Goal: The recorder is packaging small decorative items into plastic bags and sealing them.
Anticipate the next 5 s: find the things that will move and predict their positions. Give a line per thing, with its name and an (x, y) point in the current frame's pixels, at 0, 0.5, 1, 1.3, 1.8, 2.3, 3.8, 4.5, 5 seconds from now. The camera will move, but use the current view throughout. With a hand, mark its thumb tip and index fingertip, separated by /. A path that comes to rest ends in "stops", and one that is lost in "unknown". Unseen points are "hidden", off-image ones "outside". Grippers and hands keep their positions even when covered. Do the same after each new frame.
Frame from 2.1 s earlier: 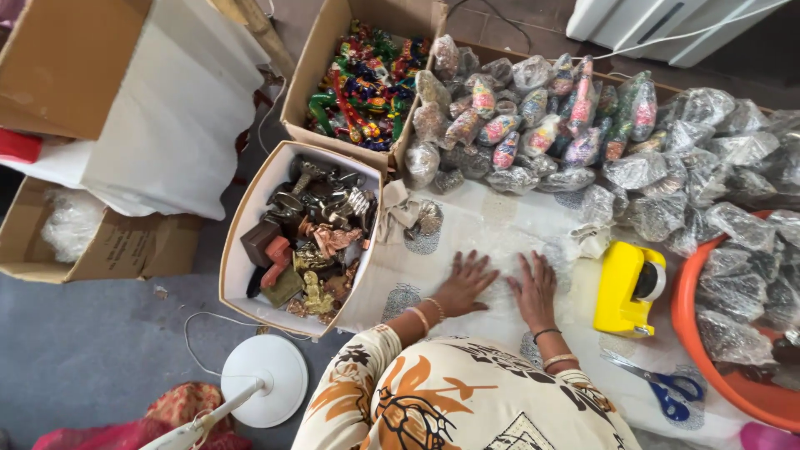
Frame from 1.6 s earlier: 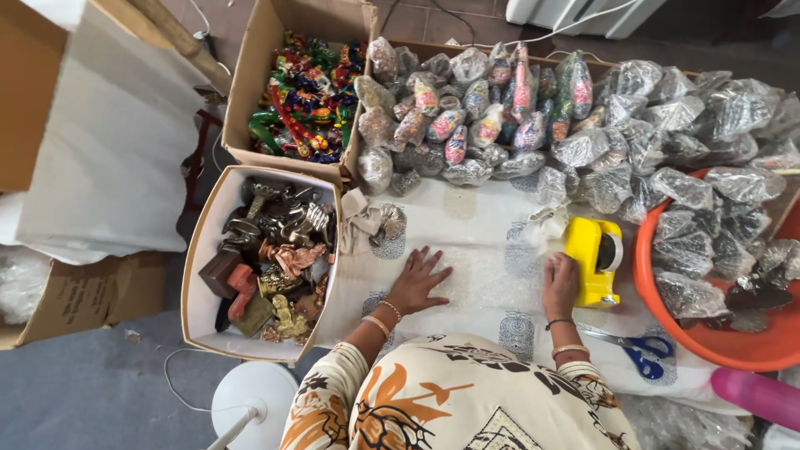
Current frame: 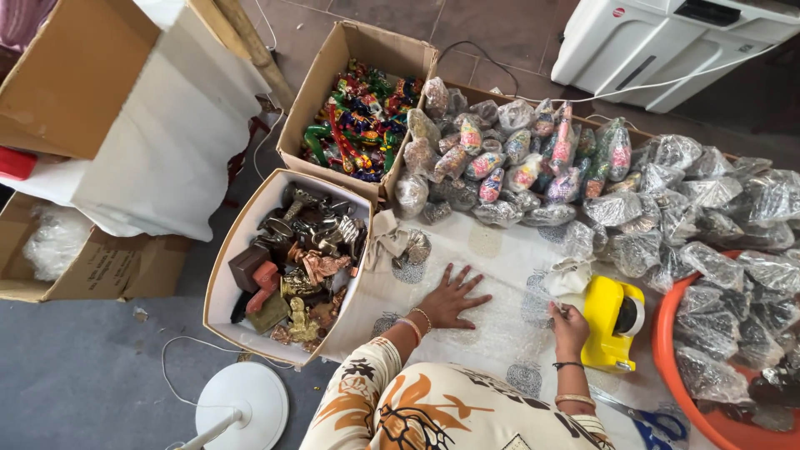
clear bubble wrap sheet: (496, 304) (493, 297) (479, 299) stops
red painted peacock figurine: hidden hidden hidden hidden hidden hidden (337, 110) (492, 300) (499, 305)
left hand: (477, 329)/(492, 296) (477, 331)/(490, 298) (444, 332)/(452, 302) (422, 337)/(429, 313) (393, 270)/(394, 265) (345, 150)/(337, 137) (364, 133)/(348, 109) (471, 312)/(495, 309) (470, 327)/(486, 305)
right hand: (550, 302)/(554, 305) (509, 293)/(516, 280) (495, 301)/(507, 276) (498, 302)/(509, 277) (502, 298)/(512, 275) (497, 302)/(506, 277) (499, 297)/(509, 274) (537, 299)/(544, 286) (554, 335)/(559, 323)

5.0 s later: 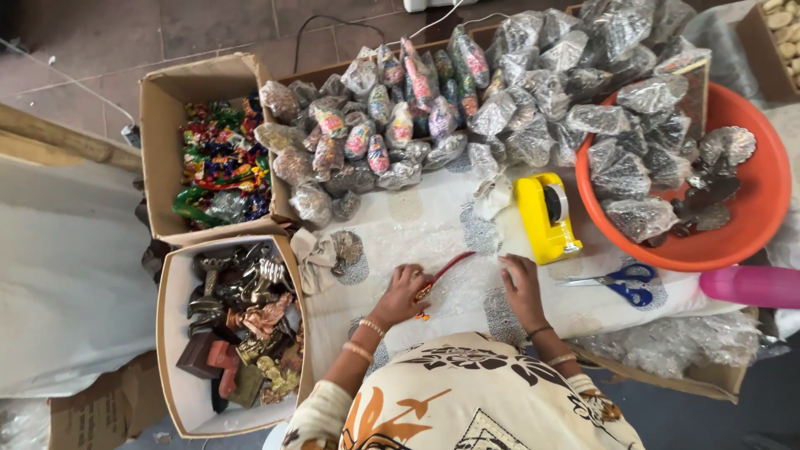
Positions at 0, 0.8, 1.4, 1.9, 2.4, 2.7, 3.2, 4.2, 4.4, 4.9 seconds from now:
clear bubble wrap sheet: (456, 273) (456, 273) (456, 273) (456, 273) (456, 273) (456, 273) (456, 273) (456, 273) (456, 273) (426, 269)
red painted peacock figurine: (442, 271) (430, 263) (429, 257) (422, 262) (423, 264) (428, 260) (426, 255) (438, 264) (438, 268) (430, 266)
small white wiping cloth: (492, 199) (492, 189) (399, 269) (431, 255) (456, 252) (412, 277) (423, 250) (506, 216) stops
left hand: (428, 305)/(431, 278) (406, 288)/(413, 283) (399, 279)/(399, 262) (403, 275)/(408, 278) (400, 271)/(407, 277) (400, 266)/(408, 273) (407, 271)/(409, 277) (405, 274)/(412, 284) (403, 263)/(412, 279) (394, 266)/(385, 261)
right hand: (502, 271)/(501, 258) (478, 210)/(485, 198) (412, 286)/(405, 269) (441, 265)/(432, 254) (464, 264)/(458, 248) (415, 297)/(408, 289) (433, 262)/(422, 247) (474, 261)/(474, 237) (465, 264)/(464, 244) (463, 258)/(460, 252)

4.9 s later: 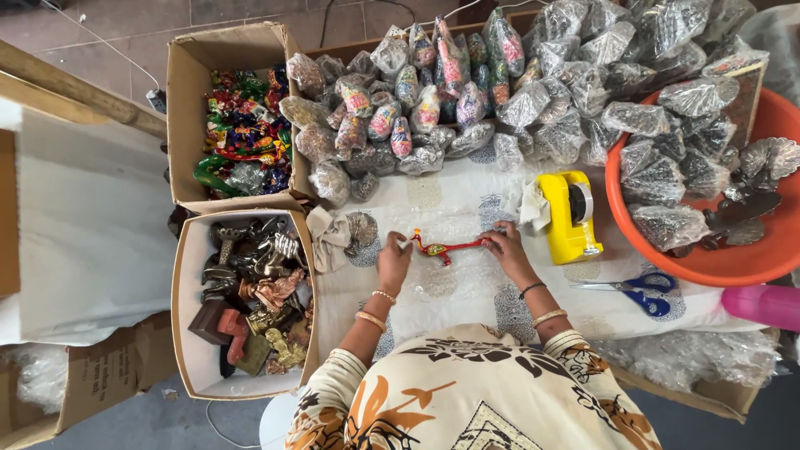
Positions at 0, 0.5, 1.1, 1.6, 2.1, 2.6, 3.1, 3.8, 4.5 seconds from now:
clear bubble wrap sheet: (442, 251) (441, 250) (450, 252) (450, 253) (451, 254) (448, 254) (452, 260) (450, 256) (463, 263)
left hand: (411, 246)/(402, 240) (405, 219)/(398, 206) (424, 228)/(420, 227) (421, 248)/(426, 239) (443, 258)/(439, 246) (441, 254)/(438, 242) (438, 258)/(434, 236) (435, 263)/(429, 242) (428, 258)/(437, 243)
right hand: (482, 243)/(480, 237) (480, 242)/(477, 237) (479, 243)/(476, 238) (478, 243)/(476, 238) (479, 245)/(478, 237) (436, 222)/(435, 217) (451, 254)/(443, 251) (463, 259)/(456, 245) (489, 274)/(479, 266)

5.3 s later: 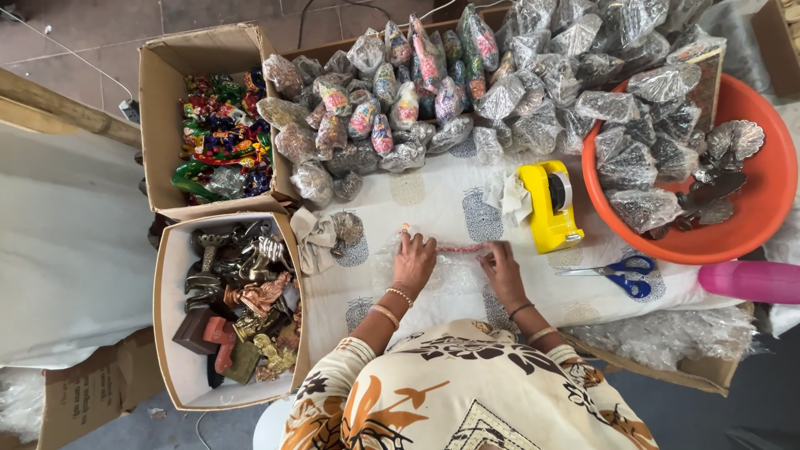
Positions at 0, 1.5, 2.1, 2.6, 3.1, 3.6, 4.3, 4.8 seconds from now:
clear bubble wrap sheet: (454, 261) (447, 262) (444, 259) (435, 255) (441, 253) (439, 249) (445, 250) (451, 252)
left hand: (432, 252)/(430, 246) (433, 253)/(430, 246) (432, 260)/(425, 246) (425, 284)/(428, 276) (427, 259)/(431, 257) (434, 273)/(438, 268) (435, 265)/(441, 263) (439, 259)/(446, 255)
right hand: (477, 257)/(483, 242) (468, 270)/(469, 265) (458, 254)/(455, 238) (462, 255)/(450, 254) (455, 262)/(456, 253) (464, 258)/(456, 247) (479, 266)/(472, 255) (476, 266)/(481, 258)

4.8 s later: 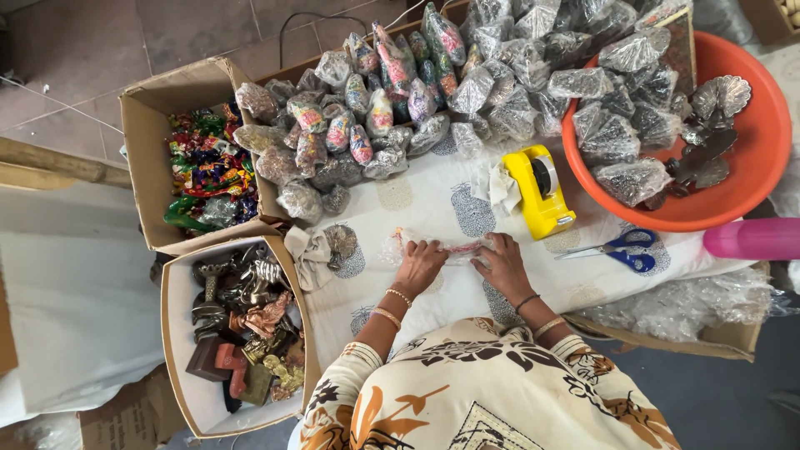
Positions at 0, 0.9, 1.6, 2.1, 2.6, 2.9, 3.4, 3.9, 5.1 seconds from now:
left hand: (437, 260)/(444, 255) (450, 265)/(447, 252) (436, 258)/(451, 250) (439, 269)/(451, 257) (439, 276)/(450, 262) (435, 272)/(441, 257) (433, 270)/(440, 255) (436, 264)/(440, 255) (442, 266)/(442, 259)
right hand: (474, 263)/(479, 253) (467, 250)/(465, 248) (462, 247)/(463, 236) (481, 262)/(480, 240) (478, 251)/(482, 242) (469, 246)/(471, 236) (469, 236)/(468, 237) (473, 235)/(473, 229) (457, 247)/(456, 236)

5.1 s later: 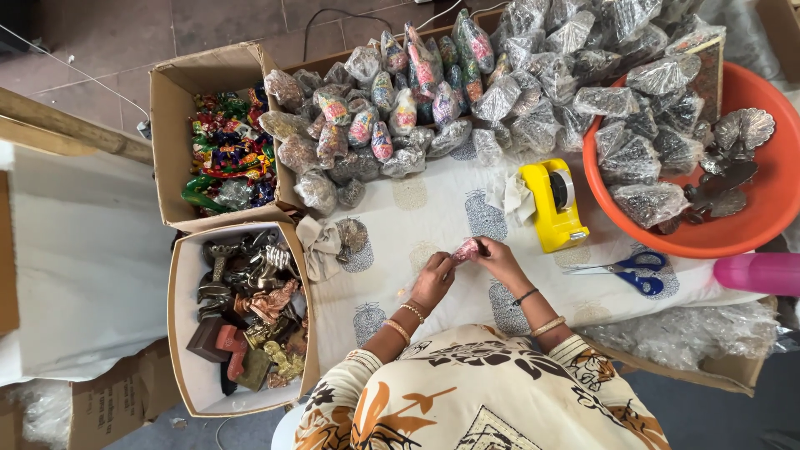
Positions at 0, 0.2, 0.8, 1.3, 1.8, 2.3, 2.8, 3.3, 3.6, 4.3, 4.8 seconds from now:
left hand: (453, 270)/(454, 263) (453, 270)/(454, 263) (455, 267)/(452, 255) (454, 271)/(460, 234) (457, 272)/(461, 245) (457, 274)/(464, 249) (457, 275)/(463, 250) (463, 271)/(469, 249) (460, 266)/(467, 255) (460, 272)/(469, 262) (461, 274)/(471, 265)
right hand: (469, 253)/(469, 242) (471, 254)/(466, 246) (469, 251)/(467, 232) (473, 252)/(469, 243) (480, 244)/(480, 237) (474, 257)/(476, 245) (477, 257)/(475, 238) (469, 250)/(474, 239) (470, 252)/(475, 245) (560, 230)/(562, 223) (577, 232)/(583, 230)

